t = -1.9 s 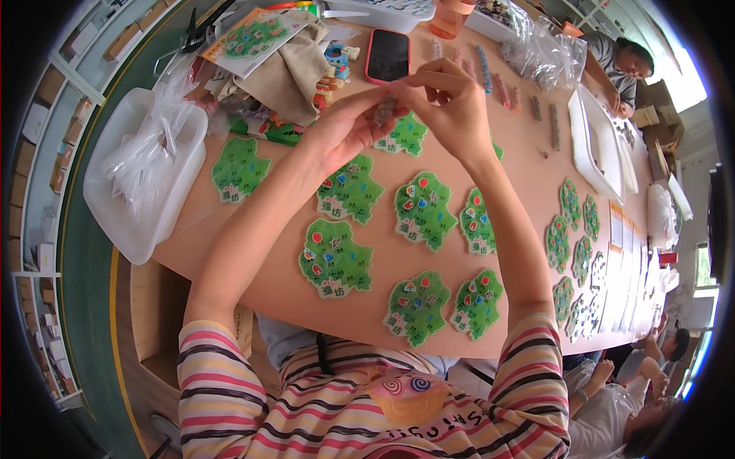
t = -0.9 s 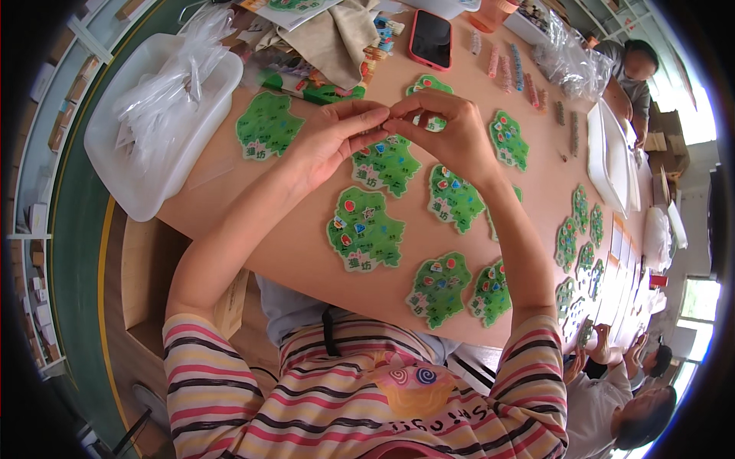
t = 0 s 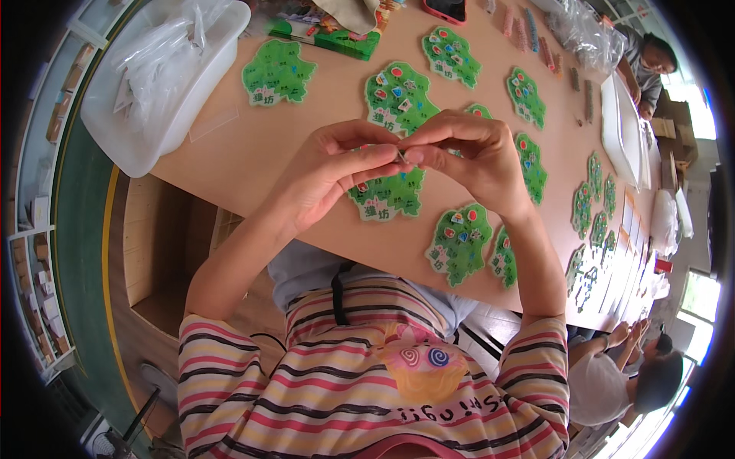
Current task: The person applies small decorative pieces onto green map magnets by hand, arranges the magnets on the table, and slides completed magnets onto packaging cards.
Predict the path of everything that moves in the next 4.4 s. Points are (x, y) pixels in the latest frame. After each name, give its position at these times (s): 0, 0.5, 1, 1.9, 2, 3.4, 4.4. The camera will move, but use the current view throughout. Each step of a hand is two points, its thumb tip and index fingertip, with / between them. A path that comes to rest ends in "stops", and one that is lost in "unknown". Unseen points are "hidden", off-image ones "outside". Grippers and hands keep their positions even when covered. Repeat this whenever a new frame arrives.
stack of small grey-white decorative pieces: (396, 156) (360, 170) (346, 181) (442, 209) (444, 209) (484, 222) (416, 281)
left hand: (385, 149)/(396, 144) (354, 168)/(356, 152) (351, 188)/(352, 170) (444, 218)/(447, 201) (445, 218)/(448, 200) (482, 224)/(487, 212) (420, 291)/(424, 278)
right hand: (410, 159)/(403, 141) (429, 179)/(430, 165) (401, 189)/(399, 178) (485, 182)/(484, 170) (487, 170)/(487, 159) (536, 186)/(538, 178) (458, 266)/(467, 252)

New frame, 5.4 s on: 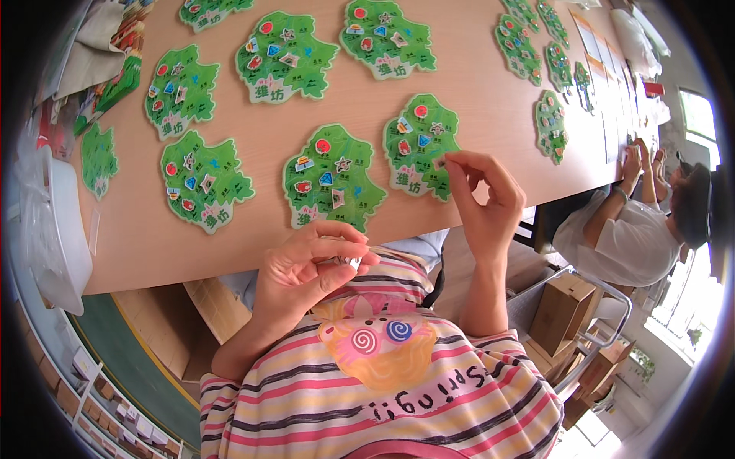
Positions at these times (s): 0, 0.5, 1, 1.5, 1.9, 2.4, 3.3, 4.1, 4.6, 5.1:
stack of small grey-white decorative pieces: (347, 262) (364, 287) (353, 275) (312, 189) outside outside hidden hidden hidden hidden
left hand: (353, 275)/(360, 254) (363, 299)/(363, 281) (351, 285)/(351, 270) (333, 209)/(327, 175) (240, 104)/(251, 66) (196, 17)/(204, 7) outside outside outside outside
right hand: (449, 174)/(453, 162) (370, 303)/(368, 283) (373, 292)/(369, 275) (343, 224)/(332, 176) outside outside outside outside outside outside

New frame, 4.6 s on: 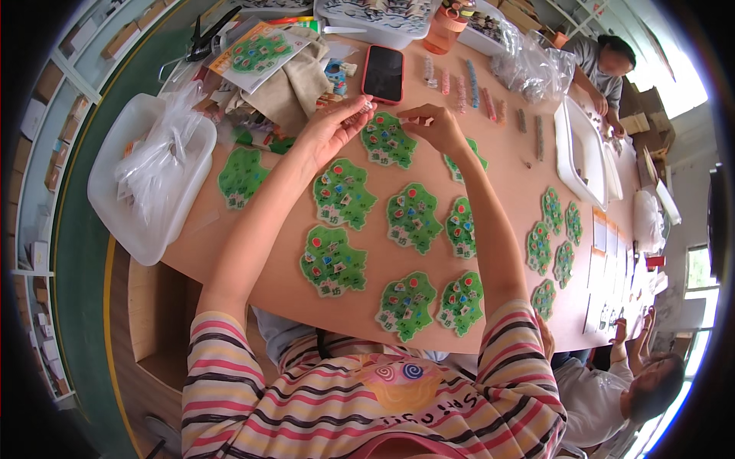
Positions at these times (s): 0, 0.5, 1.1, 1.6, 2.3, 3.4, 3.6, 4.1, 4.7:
stack of small pink decorative pieces: (367, 106) (381, 109) (384, 118) (382, 118) (457, 119) (453, 129) (479, 148) (463, 168) (420, 175)
left hand: (360, 100)/(367, 99) (373, 106)/(381, 102) (375, 114)/(380, 113) (374, 113)/(378, 112) (452, 118)/(455, 116) (449, 124)/(452, 124) (475, 144)/(477, 144) (458, 163)/(461, 161) (413, 171)/(419, 168)
right hand: (406, 127)/(400, 112) (404, 116)/(404, 108) (406, 116)/(404, 111) (411, 121)/(411, 113) (467, 131)/(464, 118) (483, 135)/(482, 125) (480, 158)/(478, 143) (485, 204)/(479, 191) (434, 186)/(431, 177)

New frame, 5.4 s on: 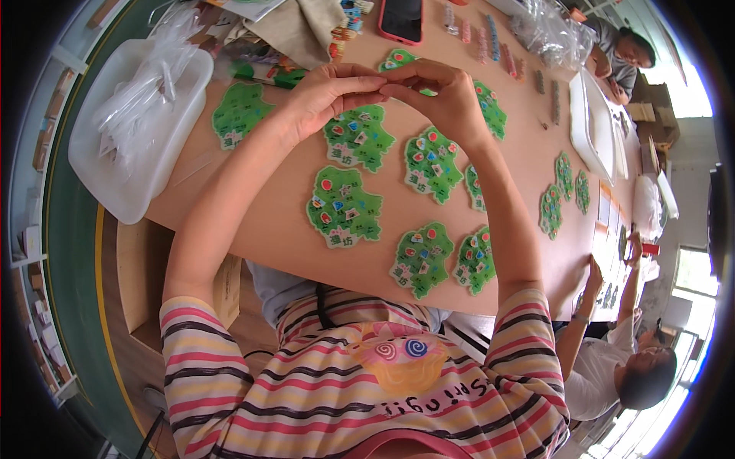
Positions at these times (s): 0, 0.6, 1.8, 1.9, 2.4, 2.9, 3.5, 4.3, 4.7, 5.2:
stack of small pink decorative pieces: (381, 85) (392, 100) (423, 218) (431, 222) (521, 244) (487, 196) (450, 24) (458, 38) stops
left hand: (374, 81)/(382, 78) (381, 97)/(387, 95) (425, 224)/(431, 215) (430, 227)/(437, 217) (521, 246)/(526, 239) (494, 197)/(496, 193) (457, 42)/(458, 29) (454, 47)/(452, 32) (401, 184)/(427, 139) (397, 297)/(431, 229)
right hand: (392, 92)/(390, 74) (389, 113)/(388, 95) (456, 239)/(451, 227) (460, 241)/(459, 225) (522, 257)/(528, 245) (512, 241)/(517, 228) (509, 201)/(510, 187) (529, 192)/(530, 181) (530, 191)/(531, 181) (509, 238)/(525, 200)

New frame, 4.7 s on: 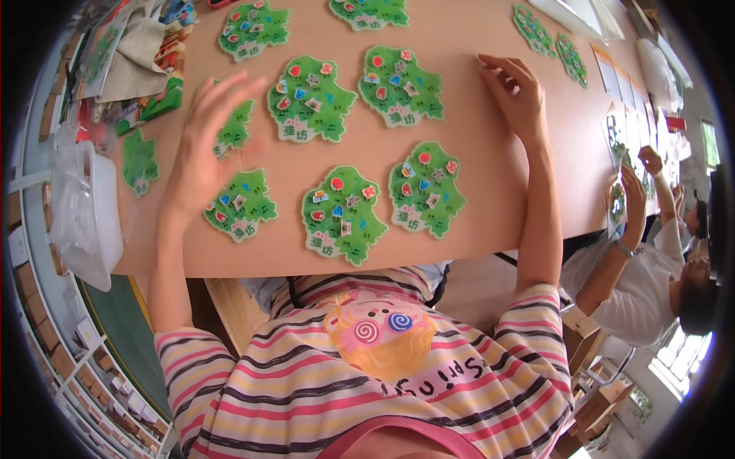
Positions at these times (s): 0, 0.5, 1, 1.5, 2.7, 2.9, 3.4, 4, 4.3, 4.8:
stack of small red-white decorative pieces: outside outside outside outside outside outside (487, 48) (403, 148) (391, 212) (388, 220)
left hand: (267, 146)/(267, 83) (340, 265)/(335, 176) (350, 269)/(322, 185) (276, 55)/outside outside outside (474, 22)/(490, 31) (402, 136)/(412, 139) (385, 212)/(394, 200) (389, 226)/(393, 212)
right hand: (487, 73)/(483, 59) (467, 145)/(466, 85) (469, 75)/(470, 40) outside outside (493, 14)/outside (517, 62)/(522, 35) (462, 202)/(469, 174) (465, 219)/(477, 188) (455, 207)/(463, 198)

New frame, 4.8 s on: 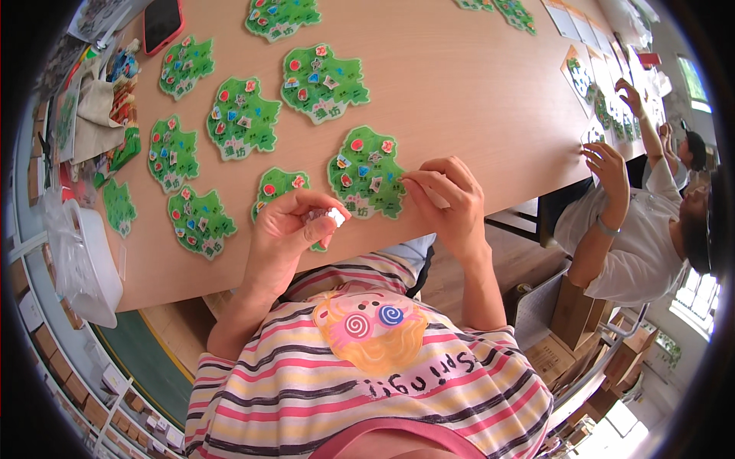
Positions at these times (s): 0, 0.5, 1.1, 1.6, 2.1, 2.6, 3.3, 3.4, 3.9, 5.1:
stack of small red-white decorative pieces: (327, 216) (369, 202) (458, 169) (465, 166) (466, 175) (463, 184) (450, 181) (449, 181) (448, 181) (406, 198)
orange-white packaging card with green map magnet: (594, 140) (594, 140) (594, 140) (594, 140) (595, 153) (577, 149) (559, 137) stops
left hand: (332, 221)/(336, 207) (351, 203)/(347, 188) (429, 173)/(423, 160) (435, 171)/(430, 158) (435, 179)/(431, 164) (433, 189)/(429, 173) (425, 180)/(419, 166) (425, 180)/(419, 166) (421, 182)/(416, 167) (378, 202)/(369, 185)
right hand: (409, 189)/(413, 179) (482, 162)/(492, 148) (541, 96)/(566, 97) (543, 101)/(563, 92) (554, 147)/(574, 144) (522, 158)/(547, 144) (516, 155)/(542, 131) (520, 157)/(544, 135) (510, 163)/(525, 142) (514, 161)/(523, 146)

